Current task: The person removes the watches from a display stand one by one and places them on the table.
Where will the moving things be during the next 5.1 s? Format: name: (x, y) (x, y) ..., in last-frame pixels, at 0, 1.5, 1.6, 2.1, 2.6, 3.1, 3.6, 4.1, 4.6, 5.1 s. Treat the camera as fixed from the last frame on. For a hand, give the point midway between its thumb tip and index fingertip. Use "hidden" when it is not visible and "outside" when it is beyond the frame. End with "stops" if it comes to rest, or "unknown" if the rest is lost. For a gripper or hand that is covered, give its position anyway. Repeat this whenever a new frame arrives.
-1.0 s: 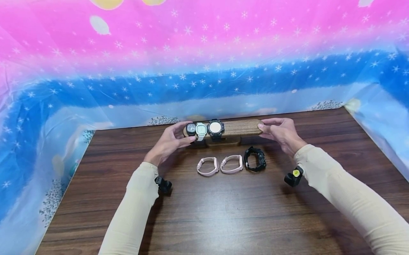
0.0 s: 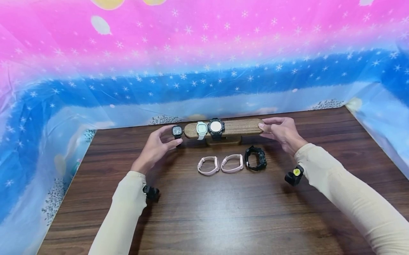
small black digital watch: (177, 132) (215, 172) (222, 173) (249, 180) (263, 184) (270, 186) (270, 186) (262, 187) stops
left hand: (176, 133) (212, 171) (219, 173) (243, 179) (254, 186) (259, 187) (260, 187) (256, 175) (232, 151) (208, 133)

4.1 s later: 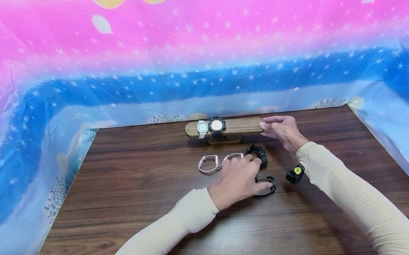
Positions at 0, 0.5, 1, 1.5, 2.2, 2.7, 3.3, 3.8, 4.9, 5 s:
mint green digital watch: (203, 129) (203, 129) (203, 129) (203, 129) (203, 129) (202, 128) (197, 129) (192, 129) (181, 134) (181, 136)
left hand: (257, 174) (233, 150) (209, 132) (203, 129) (201, 129) (200, 130) (197, 131) (192, 130) (181, 135) (180, 138)

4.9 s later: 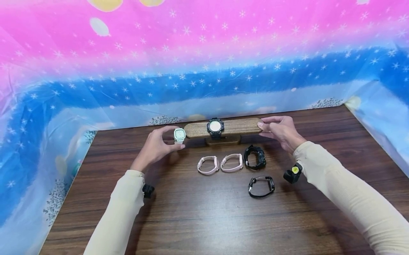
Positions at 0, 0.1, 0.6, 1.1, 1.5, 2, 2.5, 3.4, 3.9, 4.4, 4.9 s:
mint green digital watch: (180, 135) (179, 138) (183, 151) (200, 165) (212, 171) (226, 176) (236, 181) (240, 182) (239, 182) (233, 184) (233, 184)
left hand: (179, 136) (178, 139) (183, 152) (196, 166) (207, 171) (221, 176) (225, 185) (229, 185) (229, 187) (226, 175) (203, 149)

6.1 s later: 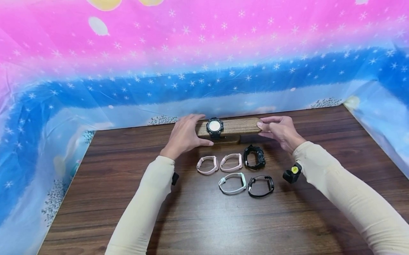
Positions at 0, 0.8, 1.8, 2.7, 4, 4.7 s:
large black round sports watch: (215, 127) (214, 127) (198, 128) (184, 129) (171, 146) (185, 166)
left hand: (205, 129) (212, 129) (199, 130) (184, 131) (171, 146) (183, 165)

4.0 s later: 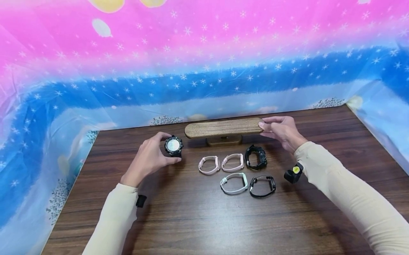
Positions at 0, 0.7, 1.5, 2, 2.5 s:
large black round sports watch: (173, 146) (187, 165) (204, 180) (208, 183) (210, 185)
left hand: (173, 146) (185, 165) (201, 178) (206, 181) (208, 181)

